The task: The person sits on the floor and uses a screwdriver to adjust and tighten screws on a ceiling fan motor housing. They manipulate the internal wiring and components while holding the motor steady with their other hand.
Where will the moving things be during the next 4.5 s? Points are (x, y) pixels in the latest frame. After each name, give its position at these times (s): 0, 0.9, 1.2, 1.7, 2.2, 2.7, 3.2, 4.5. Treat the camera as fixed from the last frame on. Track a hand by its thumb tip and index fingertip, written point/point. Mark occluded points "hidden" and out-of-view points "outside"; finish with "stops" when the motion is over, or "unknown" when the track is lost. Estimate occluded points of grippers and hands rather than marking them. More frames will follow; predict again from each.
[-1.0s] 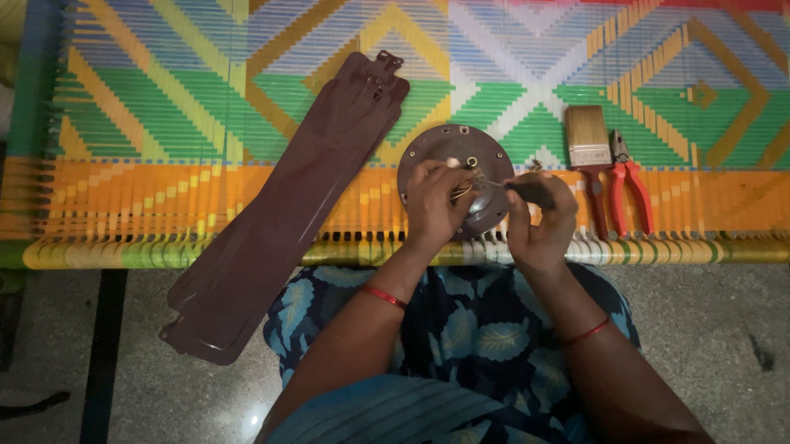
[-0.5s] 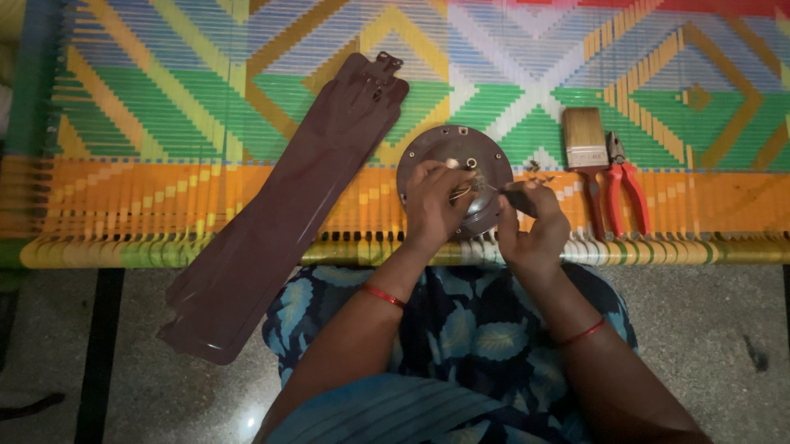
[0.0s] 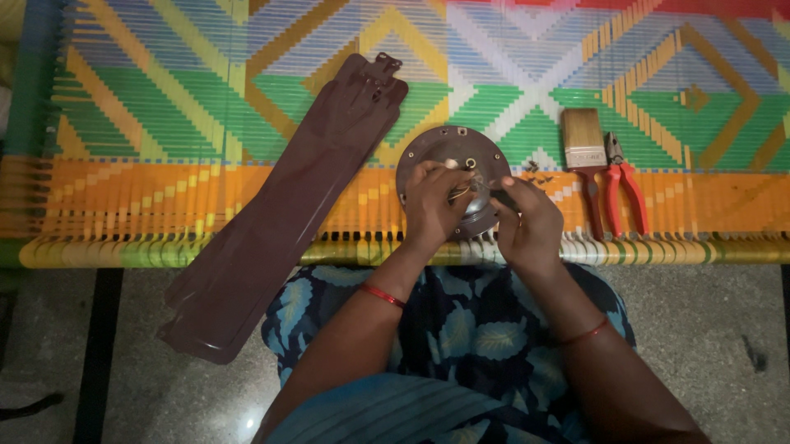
black-handled screwdriver: (505, 197) (510, 194) (508, 192) (505, 190) (507, 188) (514, 186) (517, 185) (521, 176)
right hand: (500, 201)/(508, 179) (509, 197)/(521, 179) (513, 197)/(525, 170) (515, 200)/(523, 184) (529, 189)/(523, 187) (532, 189)/(535, 182) (539, 188)/(540, 182) (552, 179)/(558, 162)

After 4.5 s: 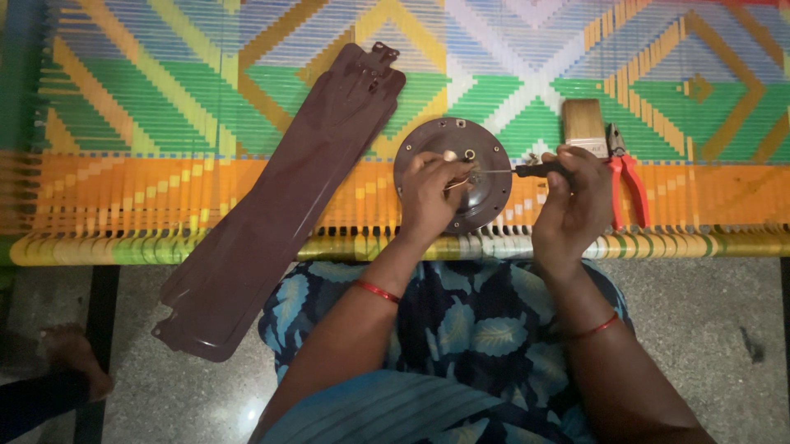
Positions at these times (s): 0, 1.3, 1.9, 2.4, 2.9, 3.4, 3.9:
black-handled screwdriver: (523, 170) (506, 188) (504, 188) (508, 184) (508, 180) (500, 180) (498, 178)
right hand: (556, 173)/(563, 155) (501, 198)/(509, 197) (502, 193)/(502, 183) (514, 185)/(532, 183) (518, 183)/(528, 170) (509, 192)/(493, 181) (518, 198)/(498, 188)

